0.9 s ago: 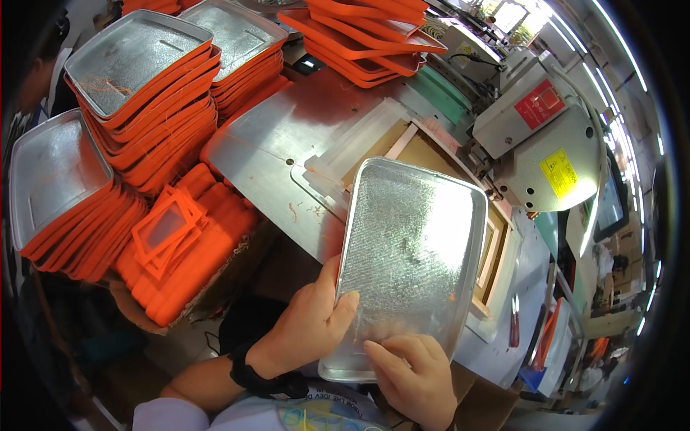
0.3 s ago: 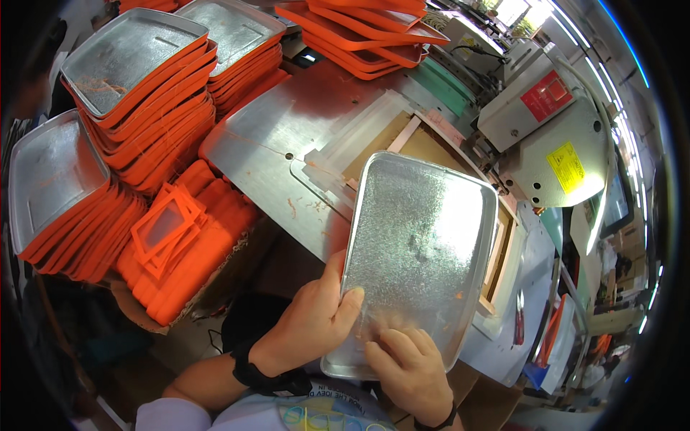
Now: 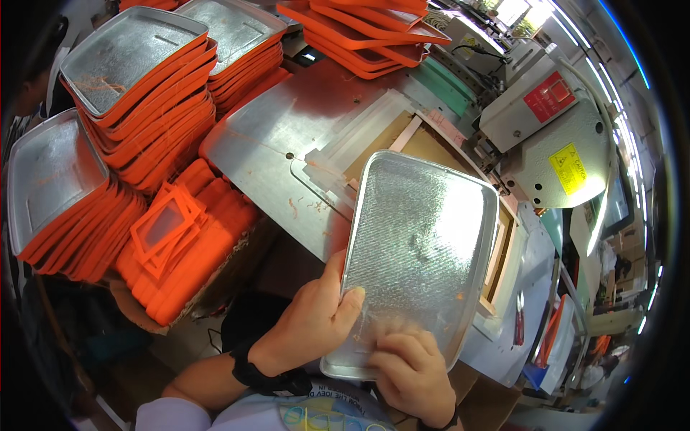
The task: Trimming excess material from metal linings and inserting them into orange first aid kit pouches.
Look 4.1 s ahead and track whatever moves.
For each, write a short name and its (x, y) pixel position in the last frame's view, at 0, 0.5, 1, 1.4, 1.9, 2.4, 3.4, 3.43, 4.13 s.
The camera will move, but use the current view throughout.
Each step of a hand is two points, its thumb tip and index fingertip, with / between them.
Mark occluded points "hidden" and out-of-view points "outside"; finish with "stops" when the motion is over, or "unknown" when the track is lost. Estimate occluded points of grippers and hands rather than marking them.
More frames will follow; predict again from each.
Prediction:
right hand: (376, 369)/(363, 347) (371, 375)/(372, 353) (372, 362)/(363, 345) (363, 348)/(368, 338) (387, 334)/(392, 334) (369, 412)/(372, 396) (431, 371)/(427, 354) (430, 372)/(426, 356) (431, 377)/(425, 362)

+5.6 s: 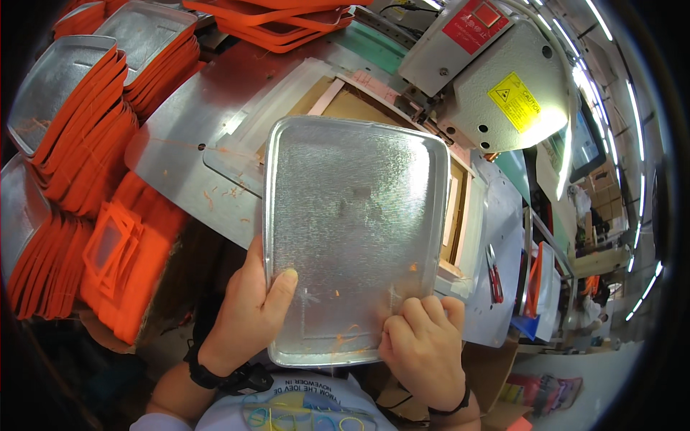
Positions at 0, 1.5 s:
orange first aid pouch shell with silver lining: (354, 239) (211, 275)
left hand: (289, 274)/(282, 230) (143, 208)/(139, 179)
right hand: (396, 331)/(396, 333) (359, 331)/(360, 318)

